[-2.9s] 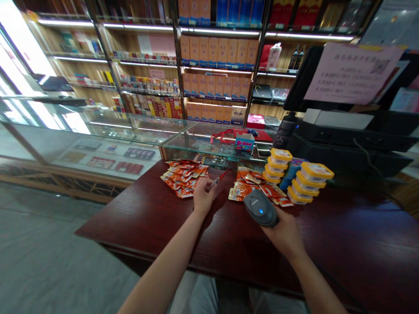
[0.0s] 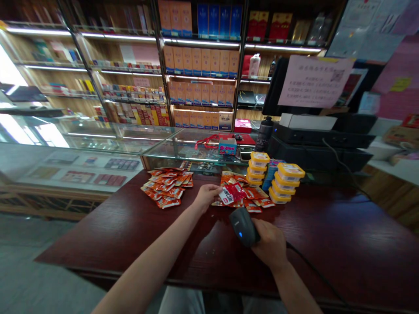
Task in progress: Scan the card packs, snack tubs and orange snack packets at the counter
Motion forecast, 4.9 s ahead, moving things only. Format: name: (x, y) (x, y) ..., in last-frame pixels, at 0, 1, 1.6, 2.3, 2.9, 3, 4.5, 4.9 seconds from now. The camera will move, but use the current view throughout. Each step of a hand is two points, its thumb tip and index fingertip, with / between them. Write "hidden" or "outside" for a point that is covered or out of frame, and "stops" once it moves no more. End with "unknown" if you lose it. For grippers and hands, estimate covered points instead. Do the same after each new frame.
dark gray barcode scanner: (244, 227) (248, 227) (247, 228) (244, 226) (227, 208) (226, 209) (243, 223) (244, 224)
red and white packet: (231, 194) (255, 197) stops
orange snack packet: hidden (170, 200) (178, 195) (188, 188) (188, 190) (189, 190) (233, 191) (234, 191)
left hand: (225, 189)/(223, 191) (199, 191)/(202, 190) (176, 193)/(179, 191) (191, 193)/(177, 180) (195, 197)/(190, 191) (195, 197)/(190, 192) (225, 188)/(220, 186) (227, 199)/(226, 188)
right hand: (254, 232)/(249, 223) (257, 233)/(252, 224) (257, 233)/(253, 223) (252, 233)/(248, 224) (216, 219)/(222, 220) (215, 221)/(222, 221) (252, 229)/(248, 221) (252, 229)/(248, 220)

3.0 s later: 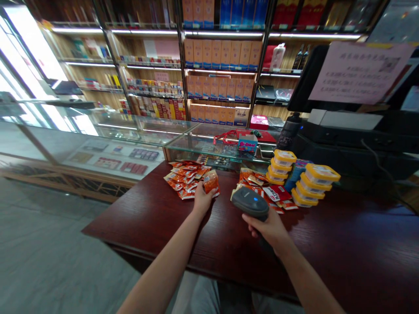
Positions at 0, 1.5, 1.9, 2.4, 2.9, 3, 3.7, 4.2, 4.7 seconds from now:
dark gray barcode scanner: (251, 204) (265, 220) (266, 221) (266, 222) (265, 223) (264, 221) (264, 222) (251, 202) (244, 203)
orange snack packet: (211, 181) (255, 186) (256, 187) (252, 190) stops
left hand: (216, 189)/(210, 183) (245, 183)/(239, 181) (247, 194)/(246, 183) (221, 187)/(223, 179) (190, 178)/(186, 173) (189, 178)/(187, 177) (214, 184)/(214, 183) (219, 191)/(209, 173) (218, 190)/(214, 184)
right hand: (240, 214)/(246, 215) (275, 227)/(270, 218) (275, 227)/(270, 218) (276, 229)/(270, 219) (275, 229)/(270, 220) (275, 230)/(269, 220) (274, 231)/(268, 222) (245, 212)/(246, 201) (236, 213)/(236, 209)

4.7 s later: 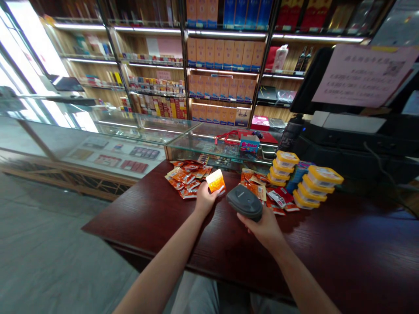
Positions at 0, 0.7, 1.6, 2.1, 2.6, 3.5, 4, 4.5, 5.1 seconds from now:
dark gray barcode scanner: (246, 203) (249, 213) (260, 220) (260, 221) (260, 222) (260, 223) (252, 215) (243, 200) (249, 213)
orange snack packet: (216, 182) (214, 181) (242, 177) stops
orange snack packet: hidden hidden hidden hidden hidden (178, 177) (199, 170) (213, 178) (212, 177)
left hand: (219, 190)/(215, 184) (219, 189)/(213, 181) (233, 182)/(238, 179) (224, 187)/(226, 181) (184, 178)/(166, 176) (181, 178)/(168, 175) (200, 178)/(199, 182) (210, 186)/(209, 190) (209, 185)/(208, 188)
right hand: (238, 213)/(238, 210) (256, 223)/(253, 213) (270, 226)/(264, 217) (268, 227)/(264, 218) (269, 227)/(264, 219) (270, 230)/(264, 220) (256, 224)/(251, 212) (237, 211)/(236, 207) (261, 221)/(255, 207)

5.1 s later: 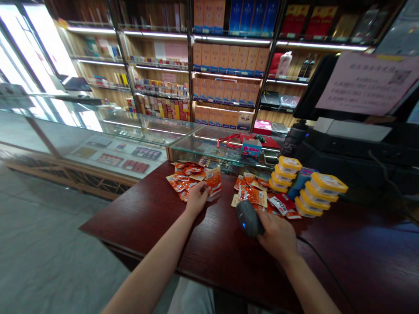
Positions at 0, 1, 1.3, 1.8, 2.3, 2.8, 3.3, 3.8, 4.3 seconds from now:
dark gray barcode scanner: (249, 219) (261, 221) (259, 220) (259, 220) (259, 221) (259, 223) (260, 222) (255, 219) (235, 206)
orange snack packet: (213, 181) (250, 177) stops
orange snack packet: hidden hidden hidden hidden hidden hidden (202, 170) (208, 177) (210, 182)
left hand: (209, 188)/(208, 192) (246, 174)/(246, 176) (251, 184)/(250, 175) (255, 185)/(248, 176) (255, 185)/(245, 172) (200, 183)/(201, 176) (199, 170)/(201, 169) (200, 174)/(195, 172) (199, 176)/(201, 177)
right hand: (262, 228)/(256, 213) (269, 225)/(265, 215) (267, 225)/(264, 216) (266, 226)/(262, 218) (269, 228)/(263, 218) (265, 228)/(263, 219) (266, 227)/(264, 217) (259, 226)/(256, 217) (233, 219)/(230, 208)

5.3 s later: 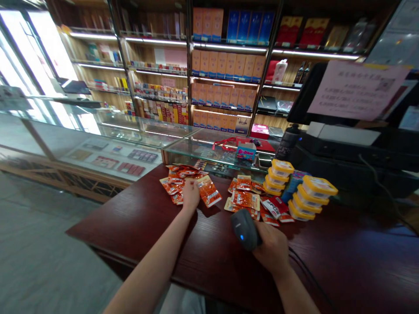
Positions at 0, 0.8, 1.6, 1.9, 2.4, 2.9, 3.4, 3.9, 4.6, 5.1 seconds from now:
dark gray barcode scanner: (246, 229) (247, 228) (248, 230) (248, 229) (249, 227) (234, 214) (234, 213) (243, 231) (249, 229) (248, 231)
orange snack packet: (208, 191) (245, 183) (246, 185) (246, 185) (246, 185) (246, 185) (246, 185) (246, 185) hidden hidden
orange snack packet: hidden hidden hidden (201, 175) (204, 183) (207, 187) (206, 187) (213, 187) (244, 196) (242, 195)
left hand: (197, 181)/(196, 183) (237, 181)/(241, 184) (198, 181)/(198, 181) (198, 172)/(203, 172) (199, 181)/(197, 177) (198, 180)/(196, 181) (198, 180)/(195, 180) (204, 182)/(202, 184) (235, 198)/(231, 197) (203, 186)/(207, 184)
right hand: (254, 235)/(250, 225) (255, 234)/(251, 224) (255, 234)/(250, 226) (256, 235)/(251, 225) (254, 233)/(251, 224) (231, 226)/(229, 215) (229, 225)/(228, 216) (253, 238)/(248, 227) (255, 235)/(252, 226) (255, 235)/(252, 226)

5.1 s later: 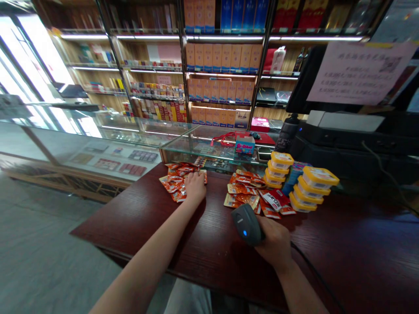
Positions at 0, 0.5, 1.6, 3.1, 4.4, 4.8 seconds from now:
dark gray barcode scanner: (247, 225) (247, 225) (235, 203) (243, 220) (245, 227) (245, 228)
orange snack packet: (200, 175) (200, 173) (206, 179) (208, 180) (238, 189) (238, 189)
left hand: (202, 183)/(206, 181) (202, 175)/(201, 175) (205, 184)/(202, 186) (204, 184)/(203, 180) (203, 184)/(206, 178) (180, 182)/(174, 177)
right hand: (254, 229)/(251, 220) (254, 230)/(250, 221) (228, 214)/(229, 208) (251, 229)/(247, 220) (253, 234)/(249, 223) (253, 234)/(248, 225)

